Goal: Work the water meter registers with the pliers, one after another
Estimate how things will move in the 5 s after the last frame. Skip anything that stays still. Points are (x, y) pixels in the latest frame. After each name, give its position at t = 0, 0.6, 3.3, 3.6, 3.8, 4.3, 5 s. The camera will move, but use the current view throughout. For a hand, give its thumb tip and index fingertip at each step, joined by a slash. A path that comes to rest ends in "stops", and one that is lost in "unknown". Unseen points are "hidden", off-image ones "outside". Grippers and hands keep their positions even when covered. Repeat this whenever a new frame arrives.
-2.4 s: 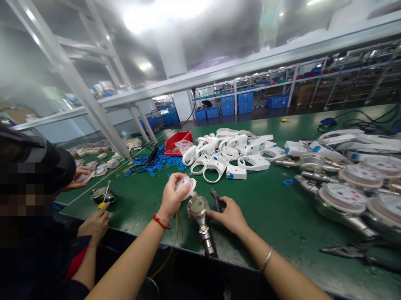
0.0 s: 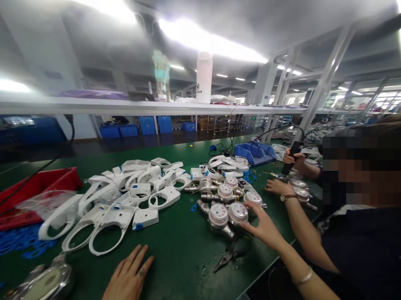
steel water meter with white dial: (238, 212) (216, 216) (97, 270) stops
steel water meter with white dial: (253, 199) (253, 199) (253, 199) (252, 201) (243, 208) (167, 242) (139, 288)
steel water meter with white dial: (226, 192) (226, 192) (226, 192) (226, 192) (226, 192) (223, 193) (185, 260)
left hand: (135, 276)/(149, 259) (161, 248)/(159, 240) unknown
right hand: (240, 223)/(242, 206) (212, 225)/(212, 207) (214, 210)/(216, 195) (255, 213)/(250, 191) (243, 222)/(239, 199) (229, 198)/(216, 186) (182, 285)/(182, 247)

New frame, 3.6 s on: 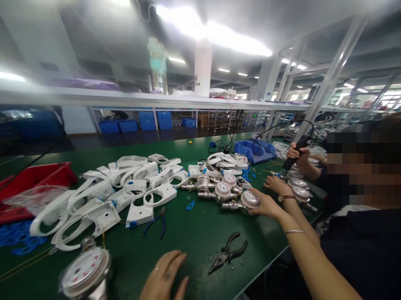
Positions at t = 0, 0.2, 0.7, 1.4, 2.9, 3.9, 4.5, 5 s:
black-handled pliers: (226, 254) (226, 254) (226, 254) (226, 254) (223, 253) (168, 92) stops
steel water meter with white dial: (250, 199) (240, 207) (160, 242) (133, 286) outside stops
steel water meter with white dial: (224, 190) (224, 190) (220, 191) (179, 260) outside stops
steel water meter with white dial: (203, 184) (203, 184) (203, 184) (203, 184) (203, 184) (203, 184) (216, 195) (229, 258)
steel water meter with white dial: (230, 179) (230, 179) (230, 179) (230, 179) (230, 179) hidden (232, 187) (242, 231)
left hand: (181, 279)/(181, 258) (215, 251)/(211, 226) (164, 251)/(170, 235) outside/(130, 262) (138, 258)/(142, 245) (191, 201)/(190, 196) (221, 200)/(209, 187) (232, 263)/(225, 245)
right hand: (252, 212)/(248, 190) (240, 221)/(236, 197) (226, 196)/(214, 184) (173, 286)/(176, 247) (233, 256)/(225, 238) (209, 147)/(207, 143) (230, 194)/(228, 181) (239, 241)/(237, 221)

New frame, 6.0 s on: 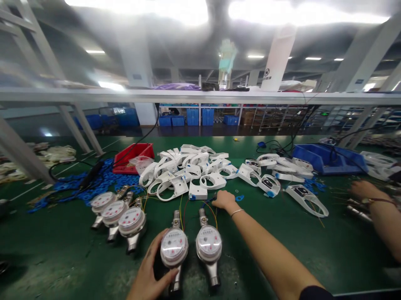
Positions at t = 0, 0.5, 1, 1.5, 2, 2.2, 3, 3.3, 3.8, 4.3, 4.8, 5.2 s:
blue-handled cutting pliers: (212, 205) (227, 206) outside outside outside outside outside outside outside outside outside (184, 299)
steel water meter with white dial: (174, 246) (175, 246) (175, 246) (175, 246) (174, 249) (169, 271) (169, 278) (165, 276) (167, 271) (167, 276) (165, 279) (162, 282)
left hand: (171, 262)/(163, 233) outside/(190, 294) outside outside (184, 254)/(182, 237) (180, 273)/(180, 255) (177, 292)/(181, 260) (171, 292)/(177, 259) (174, 287)/(180, 259) (176, 281)/(179, 259) outside/(182, 264) (174, 299)/(178, 266)
right hand: (214, 197)/(220, 197) (229, 205)/(232, 204) outside/(238, 299) outside outside/(214, 298) outside/(203, 292) outside outside/(196, 299) outside/(192, 293) outside/(190, 290) outside outside/(189, 290)

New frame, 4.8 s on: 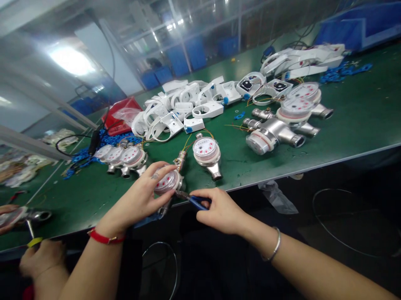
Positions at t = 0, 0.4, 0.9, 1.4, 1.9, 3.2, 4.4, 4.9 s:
blue-handled cutting pliers: (192, 199) (196, 194) (192, 195) (196, 197) (197, 188) (169, 194) (171, 186) (189, 196)
steel water meter with white dial: (167, 181) (166, 184) (166, 185) (167, 184) (151, 180) (140, 190) (141, 187) (153, 173)
left hand: (172, 190)/(178, 168) (178, 191)/(176, 171) (174, 192)/(174, 175) (176, 190)/(170, 168) (156, 185)/(159, 173) (150, 194)/(148, 178) (149, 191)/(146, 174) (162, 163)/(151, 170)
right hand: (201, 216)/(190, 210) (204, 205)/(194, 185) (200, 208)/(190, 190) (207, 214)/(194, 199) (209, 200)/(195, 178) (171, 207)/(166, 203) (173, 200)/(165, 195) (199, 205)/(188, 183)

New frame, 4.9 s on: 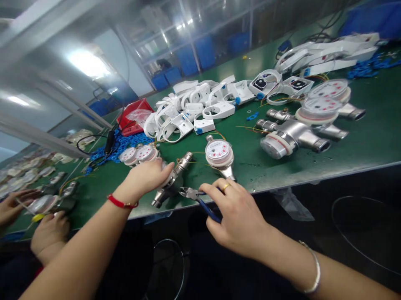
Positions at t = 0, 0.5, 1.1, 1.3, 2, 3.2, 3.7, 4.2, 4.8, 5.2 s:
blue-handled cutting pliers: (201, 200) (190, 192) (190, 189) (192, 192) (189, 195) (192, 197) (188, 197) (191, 196) (200, 196) (199, 197)
steel water meter with white dial: (165, 175) (166, 177) (169, 176) (171, 178) (165, 182) (163, 183) (163, 184) (163, 183) (167, 179) (173, 180)
left hand: (173, 164)/(162, 172) (176, 164)/(166, 175) (173, 166)/(168, 176) (172, 171)/(167, 175) (170, 174)/(162, 177) (174, 189)/(168, 170) (173, 195)/(169, 173) (172, 191)/(169, 170) (168, 179)/(168, 165) (178, 191)/(182, 170)
right hand: (211, 210)/(200, 187) (197, 201)/(190, 185) (200, 198)/(193, 187) (196, 206)/(186, 196) (198, 204)/(191, 192) (201, 206)/(195, 193) (196, 208)/(189, 196) (195, 207)/(187, 191) (205, 204)/(197, 186) (204, 207)/(194, 185)

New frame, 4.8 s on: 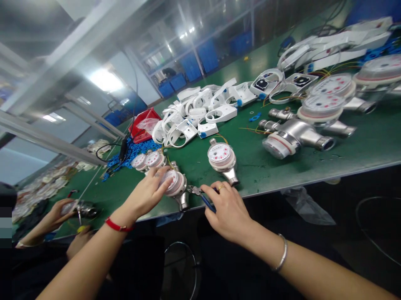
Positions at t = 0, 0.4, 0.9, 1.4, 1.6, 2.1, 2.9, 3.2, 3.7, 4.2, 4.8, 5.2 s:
blue-handled cutting pliers: (204, 197) (203, 199) (201, 199) (204, 195) (205, 197) (202, 194) (200, 183) (201, 187) (202, 186) (200, 182) (206, 189) (196, 184)
steel water meter with white dial: (173, 182) (179, 183) (176, 184) (179, 183) (181, 183) (182, 182) (182, 175) (183, 175) (185, 174) (185, 175) (185, 178) (184, 180)
left hand: (174, 183)/(174, 169) (184, 193)/(187, 173) (182, 193)/(183, 177) (184, 195)/(187, 173) (185, 196)/(190, 173) (189, 192)/(189, 173) (189, 167)/(189, 168) (190, 165)/(190, 169) (190, 163)/(190, 168) (188, 163)/(188, 167) (194, 172)/(190, 165) (188, 179)/(192, 172)
right hand: (209, 206)/(201, 189) (209, 208)/(198, 187) (206, 207)/(194, 187) (208, 203)/(197, 184) (210, 202)/(198, 184) (207, 205)/(195, 187) (205, 192)/(192, 178) (209, 193)/(198, 179) (210, 191)/(199, 176) (207, 192)/(196, 177) (215, 198)/(203, 180) (194, 192)/(196, 179)

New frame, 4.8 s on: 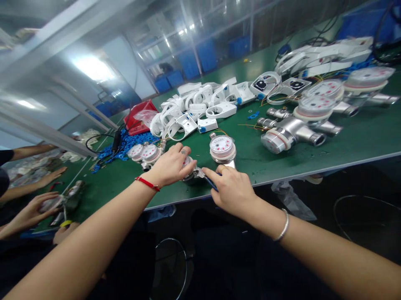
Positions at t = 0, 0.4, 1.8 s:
blue-handled cutting pliers: (207, 178) (197, 174) (193, 165)
steel water meter with white dial: (187, 167) (186, 168) (178, 170)
left hand: (196, 161)/(191, 156) (191, 168)/(194, 162) (123, 200)/(123, 182)
right hand: (216, 187)/(205, 170) (195, 181)/(198, 169) (195, 173)/(197, 154)

